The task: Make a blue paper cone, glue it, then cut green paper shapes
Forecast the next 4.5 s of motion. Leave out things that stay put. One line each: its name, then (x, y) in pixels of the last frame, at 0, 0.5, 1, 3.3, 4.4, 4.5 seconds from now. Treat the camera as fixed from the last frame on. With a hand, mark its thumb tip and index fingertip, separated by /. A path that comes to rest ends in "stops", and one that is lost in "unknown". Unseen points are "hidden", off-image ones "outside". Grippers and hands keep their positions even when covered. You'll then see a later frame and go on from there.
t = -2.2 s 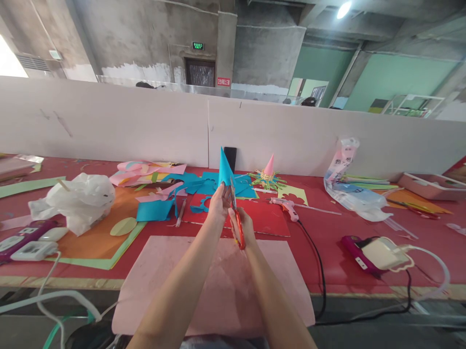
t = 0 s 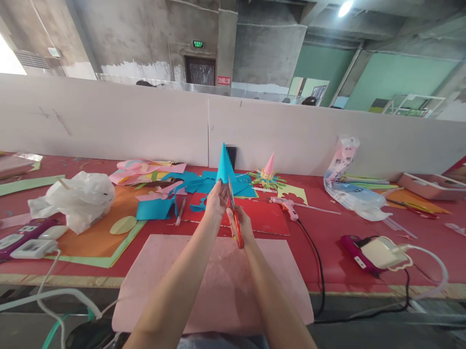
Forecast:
blue paper cone: (225, 168) (225, 168) (225, 169) (223, 169) (213, 175) (213, 178)
scissors with red and yellow handles: hidden hidden (236, 215) hidden (245, 207) (247, 204)
left hand: (220, 180)/(223, 179) (221, 183)/(224, 181) (221, 183)/(224, 180) (221, 181)/(224, 179) (209, 186)/(211, 185) (210, 190)/(212, 190)

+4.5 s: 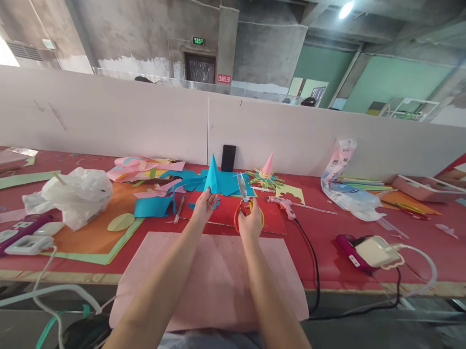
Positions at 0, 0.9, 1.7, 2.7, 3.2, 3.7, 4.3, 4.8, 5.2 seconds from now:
blue paper cone: (213, 177) (222, 184) (220, 178) (216, 181) (223, 185) (220, 184) (219, 184) (226, 191) (231, 191)
scissors with red and yellow handles: (245, 204) (249, 212) (253, 219) stops
left hand: (209, 189)/(211, 189) (215, 193)/(216, 193) (214, 189)/(214, 190) (210, 194)/(210, 196) (214, 196)/(213, 199) (212, 196)/(212, 197) (212, 195)/(211, 197) (218, 200)/(217, 202) (223, 203)/(225, 206)
right hand: (241, 206)/(252, 198) (249, 215)/(255, 209) (206, 232)/(209, 230) (214, 218)/(216, 213) (212, 225)/(214, 217) (213, 228)/(213, 218) (213, 225)/(213, 221) unknown

